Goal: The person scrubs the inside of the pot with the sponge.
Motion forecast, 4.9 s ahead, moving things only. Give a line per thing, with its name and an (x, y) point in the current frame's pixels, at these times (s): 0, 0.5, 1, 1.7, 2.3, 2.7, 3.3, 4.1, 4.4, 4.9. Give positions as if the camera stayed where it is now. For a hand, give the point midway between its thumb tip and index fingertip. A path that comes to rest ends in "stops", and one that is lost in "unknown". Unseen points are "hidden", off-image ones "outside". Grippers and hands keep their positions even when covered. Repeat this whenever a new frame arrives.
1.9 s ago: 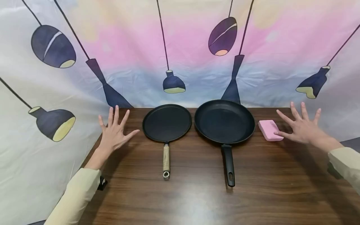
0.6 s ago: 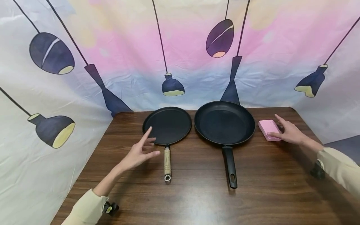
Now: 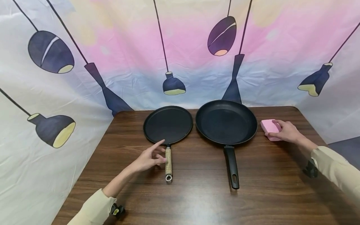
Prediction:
pink sponge: (272, 129) (273, 124) (256, 116) (211, 115) (173, 121) (176, 120) (177, 126) (162, 132) (159, 134) (166, 135)
left hand: (161, 150) (164, 152) (165, 155) stops
right hand: (268, 127) (271, 122) (254, 115) (207, 114) (169, 123) (171, 123) (173, 129) (157, 135) (155, 136) (163, 137)

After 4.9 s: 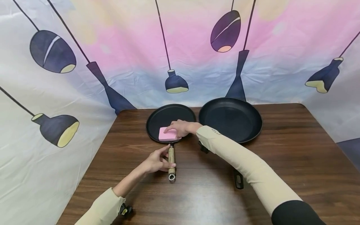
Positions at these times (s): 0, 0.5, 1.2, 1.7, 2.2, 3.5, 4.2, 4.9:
pink sponge: (169, 134) (178, 127) (176, 129) (163, 132) (156, 121) (180, 110) (181, 119) (161, 132)
right hand: (166, 136) (175, 127) (174, 129) (160, 134) (152, 123) (175, 112) (177, 125) (157, 136)

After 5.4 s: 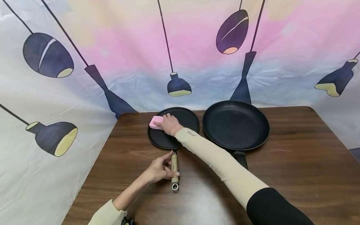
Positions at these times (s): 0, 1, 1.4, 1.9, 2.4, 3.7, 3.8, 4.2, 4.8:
pink sponge: (158, 122) (183, 124) (176, 134) (159, 132) (171, 116) (172, 122) (170, 128) (171, 130) (179, 124)
right hand: (155, 123) (180, 128) (174, 137) (156, 135) (166, 117) (170, 124) (169, 131) (170, 132) (177, 127)

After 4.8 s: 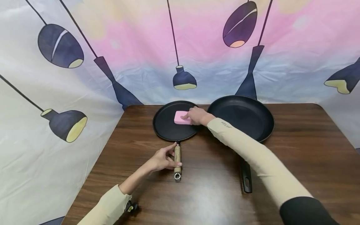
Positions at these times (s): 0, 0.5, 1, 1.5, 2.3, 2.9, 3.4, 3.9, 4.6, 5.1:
pink sponge: (183, 117) (180, 121) (185, 111) (181, 126) (174, 109) (198, 100) (229, 116) (229, 110) (251, 106) (268, 123)
left hand: (174, 154) (174, 153) (173, 154) (174, 154) (174, 154) (174, 151) (203, 149) (239, 162) (245, 164) (244, 162)
right hand: (182, 120) (181, 119) (183, 112) (178, 131) (170, 112) (195, 105) (225, 118) (226, 112) (247, 105) (267, 124)

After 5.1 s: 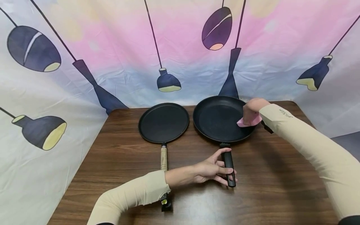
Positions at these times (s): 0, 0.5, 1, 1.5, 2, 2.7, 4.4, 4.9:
pink sponge: (249, 121) (232, 133) (205, 121) (212, 107) (208, 125) (213, 111) hidden hidden
right hand: (247, 121) (225, 134) (199, 119) (206, 111) (203, 127) (209, 113) unknown

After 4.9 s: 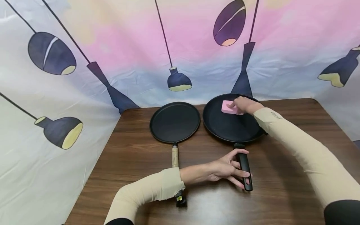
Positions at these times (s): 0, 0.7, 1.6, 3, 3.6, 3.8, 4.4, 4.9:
pink sponge: hidden (235, 131) (242, 106) (242, 111) (236, 130) (227, 131) (221, 106) (248, 102)

